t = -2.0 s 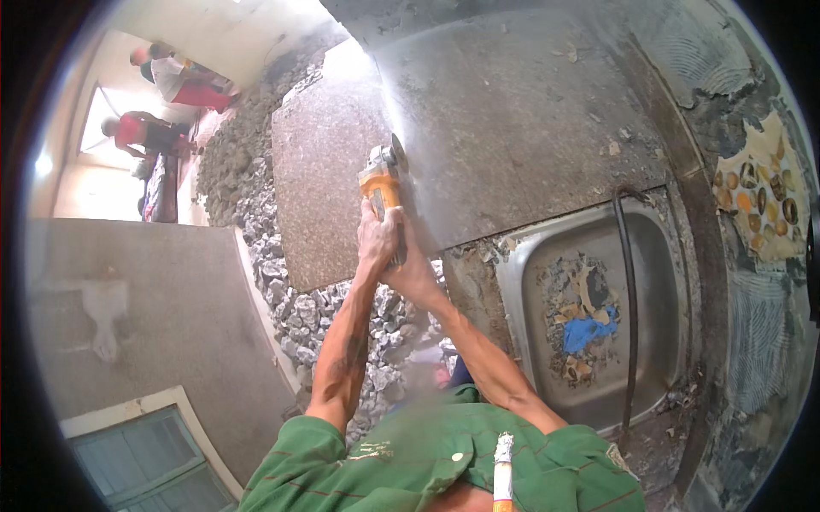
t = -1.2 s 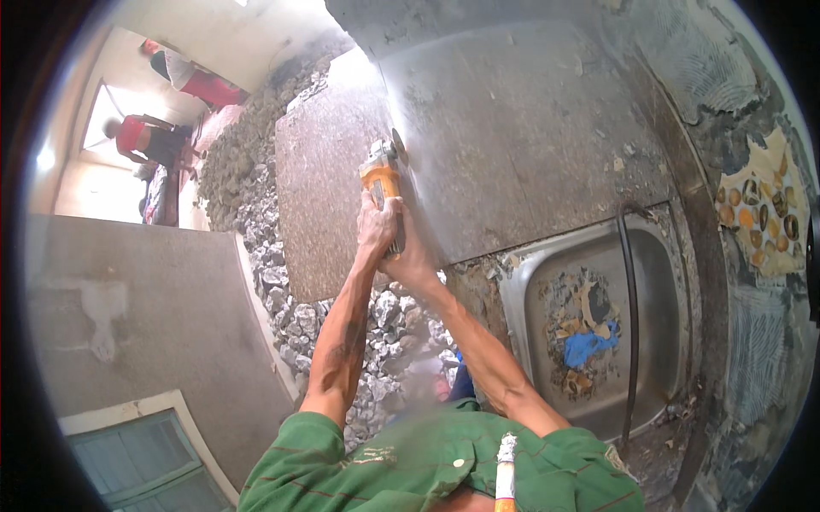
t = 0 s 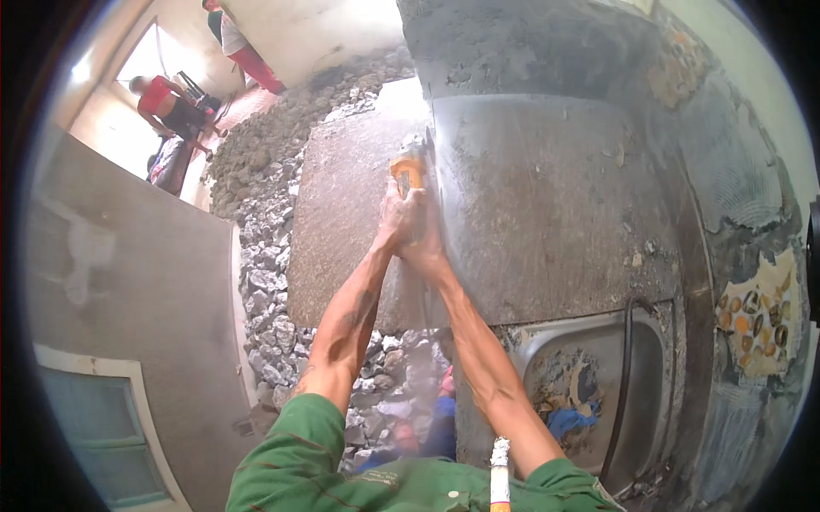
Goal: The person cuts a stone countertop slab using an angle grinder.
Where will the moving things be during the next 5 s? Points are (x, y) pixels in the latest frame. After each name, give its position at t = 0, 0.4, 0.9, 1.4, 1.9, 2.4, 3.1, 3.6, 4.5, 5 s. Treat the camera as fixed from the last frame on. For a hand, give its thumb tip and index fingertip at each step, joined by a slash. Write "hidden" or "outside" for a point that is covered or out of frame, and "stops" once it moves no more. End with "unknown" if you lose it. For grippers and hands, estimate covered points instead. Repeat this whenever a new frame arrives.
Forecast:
orange angle grinder: (409, 177) (410, 145) (412, 147) (412, 160) (412, 161) (412, 166) (414, 173) (415, 180) (414, 194) (414, 206)
left hand: (418, 186)/(399, 178) (421, 152)/(405, 153) (423, 152)/(406, 153) (425, 170)/(407, 168) (428, 172)/(400, 168) (431, 182)/(393, 167) (432, 188)/(391, 173) (431, 197)/(394, 183) (430, 210)/(390, 193) (432, 221)/(390, 202)
right hand: (391, 238)/(424, 190) (393, 196)/(424, 155) (397, 197)/(428, 162) (395, 214)/(427, 171) (395, 214)/(433, 171) (395, 219)/(428, 176) (399, 230)/(430, 186) (395, 233)/(427, 189) (397, 249)/(431, 204) (396, 268)/(429, 222)

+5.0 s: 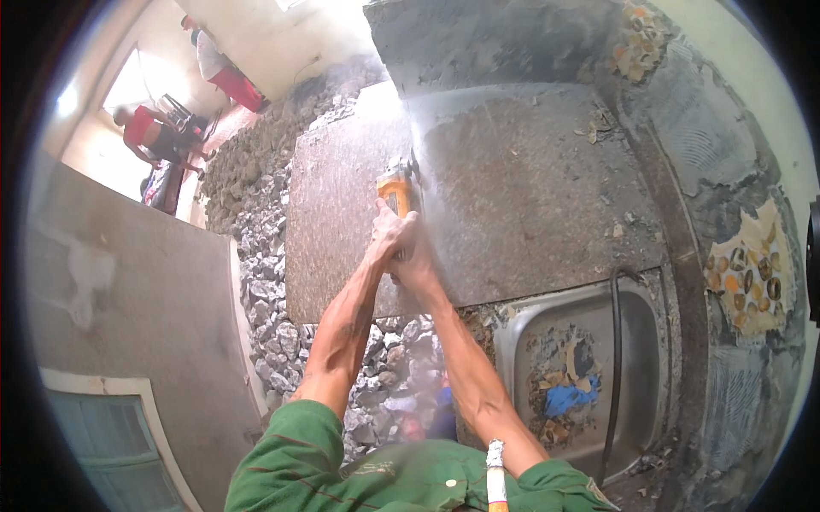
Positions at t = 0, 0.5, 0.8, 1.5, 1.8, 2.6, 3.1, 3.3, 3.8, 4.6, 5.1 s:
orange angle grinder: (396, 200) (394, 203) (395, 206) (397, 206) (391, 227) (238, 381) (256, 427) (263, 429) (272, 418) (270, 428) (275, 445)
cigarette: (496, 479) (496, 479) (518, 459) (538, 352) (531, 379) (550, 381) (561, 381) (566, 381) hidden hidden hidden
left hand: (414, 212)/(374, 198) (413, 214)/(377, 202) (412, 217)/(377, 205) (410, 214)/(376, 204) (403, 238)/(387, 236) (245, 378)/(256, 379) (250, 408)/(258, 408) (260, 414)/(268, 415) (274, 403)/(283, 406) (282, 409)/(291, 412) (289, 419)/(299, 416)
right hand: (383, 258)/(411, 214) (407, 260)/(440, 223) outside (543, 353)/(541, 343) (518, 399)/(517, 391) unknown

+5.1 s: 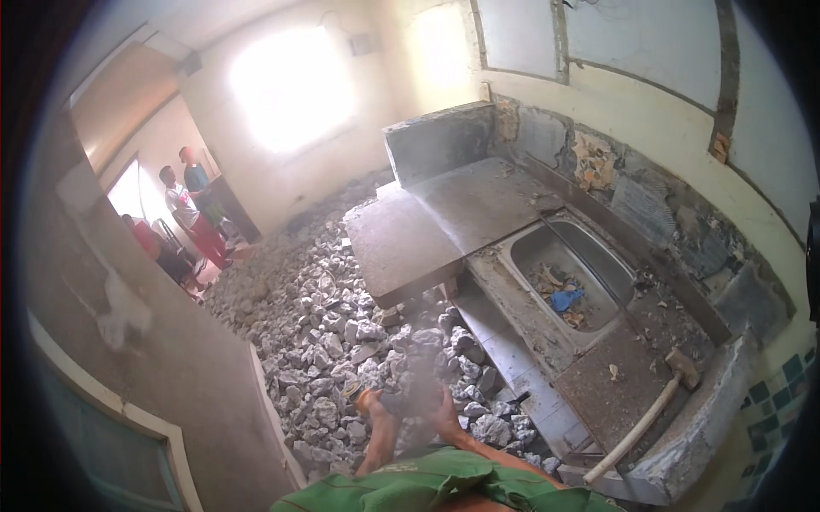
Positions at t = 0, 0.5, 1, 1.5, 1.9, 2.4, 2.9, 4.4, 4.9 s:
orange angle grinder: (370, 401) (361, 405) (345, 422) (334, 445) (334, 450) (333, 439) (335, 431) (344, 414) (340, 415)
cigarette: hidden hidden hidden hidden hidden hidden hidden (438, 355) (308, 323)
left hand: (376, 387)/(384, 385) (367, 390)/(376, 388) (349, 401)/(358, 398) (331, 423)/(341, 422) (331, 429)/(340, 431) (333, 419)/(341, 419) (337, 412)/(342, 415) (351, 397)/(357, 401) (349, 398)/(353, 399)
right hand: (417, 402)/(435, 380) (410, 408)/(429, 388) (475, 429)/(477, 424) (519, 494)/(521, 494) (516, 445)/(514, 440) (516, 458)/(514, 457) (529, 430)/(534, 427) (453, 356)/(461, 336) (340, 386)/(277, 299)

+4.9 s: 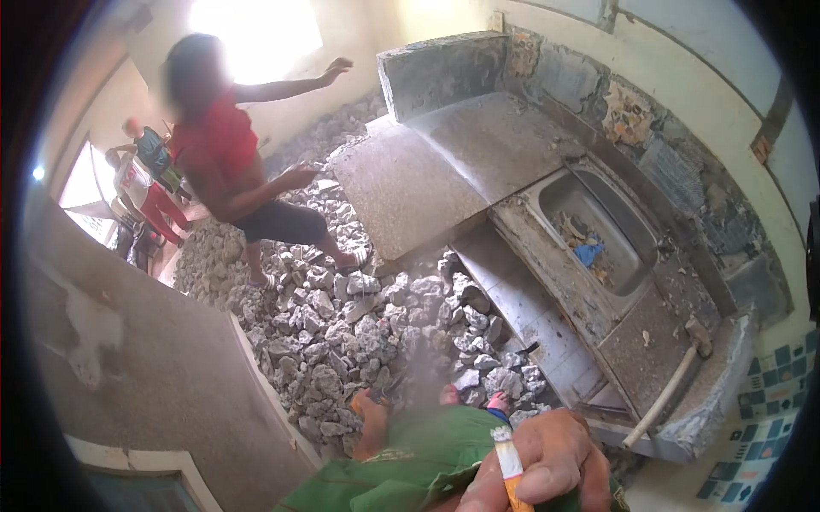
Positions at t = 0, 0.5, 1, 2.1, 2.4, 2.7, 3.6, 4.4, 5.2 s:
cigarette: (511, 468) (560, 495) (567, 491) (575, 482) hidden hidden hidden hidden hidden
left hand: (369, 382)/(372, 381) (372, 386)/(369, 383) (371, 381)/(374, 376) (375, 384)/(375, 383) (371, 380)/(371, 380) (376, 387)/(377, 386) (370, 388)/(370, 387) (368, 398)/(367, 400) (365, 398)/(363, 398)
right hand: outside/(497, 499) outside/(467, 495) (565, 510)/outside outside (480, 336)/(480, 311) (527, 412)/(528, 415) (628, 341)/(637, 336) (626, 328)/(640, 332) (625, 327)/(638, 331)

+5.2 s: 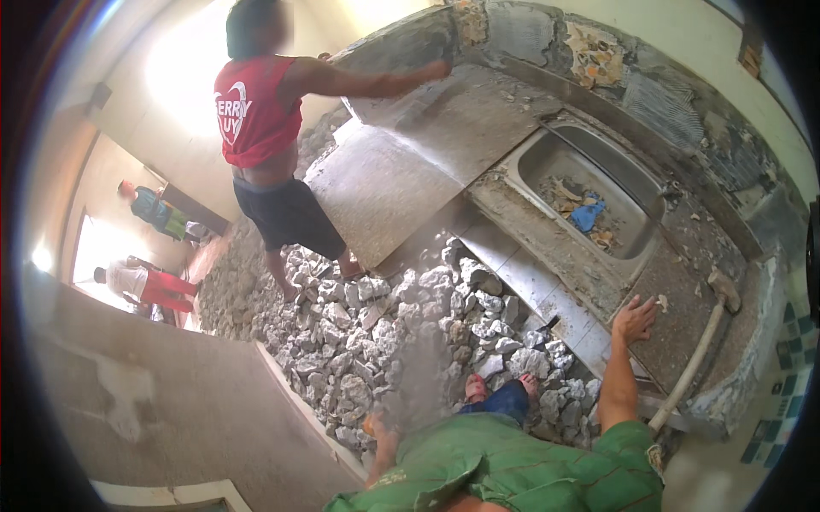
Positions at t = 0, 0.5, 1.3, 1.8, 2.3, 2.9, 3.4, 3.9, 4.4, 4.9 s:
orange angle grinder: (375, 424) (376, 423) (373, 419) (368, 419) (367, 414) (373, 421) (375, 416) (376, 418) (375, 408) (345, 374)
left hand: (379, 406)/(379, 406) (381, 404)/(385, 404) (395, 408)/(385, 404) (385, 411)/(377, 404) (378, 405)/(378, 403) (382, 406)/(378, 407) (384, 402)/(385, 402) (385, 401)/(387, 402) (383, 397)/(387, 398) (356, 369)/(362, 369)
right hand: (639, 294)/(654, 296) (639, 293)/(654, 295) (637, 293)/(654, 295) (636, 292)/(653, 293) (635, 293)/(652, 292) (633, 290)/(650, 288) (631, 289)/(651, 288) (630, 291)/(650, 289) (453, 383)/(440, 370) outside/(326, 508)

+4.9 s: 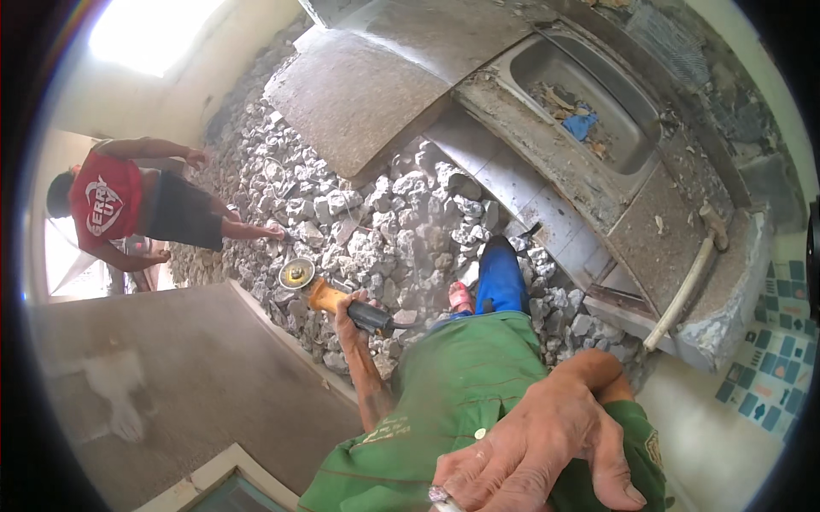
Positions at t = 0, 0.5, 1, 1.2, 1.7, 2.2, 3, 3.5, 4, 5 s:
orange angle grinder: (334, 301) (356, 210) (414, 71) (417, 75) (379, 74) (344, 38) (337, 36) (335, 33) (341, 42) (339, 32)
cigarette: (443, 502) (544, 332) stops
left hand: (345, 294)/(352, 292) (367, 206)/(374, 208) (416, 74)/(430, 81) (411, 84)/(424, 89) (386, 75)/(373, 83) (349, 37)/(344, 43) (340, 36)/(337, 44) (336, 34)/(333, 42) (346, 44)/(334, 43) (348, 32)/(337, 39)
right hand: (623, 495)/outside (497, 107)/(453, 98) (485, 93)/(461, 95) (488, 107)/(465, 102) (409, 104)/(404, 70) (360, 60)/(360, 37) (347, 51)/(352, 38) (342, 41)/(345, 27) (346, 45)/(349, 34) (342, 36)/(348, 28)

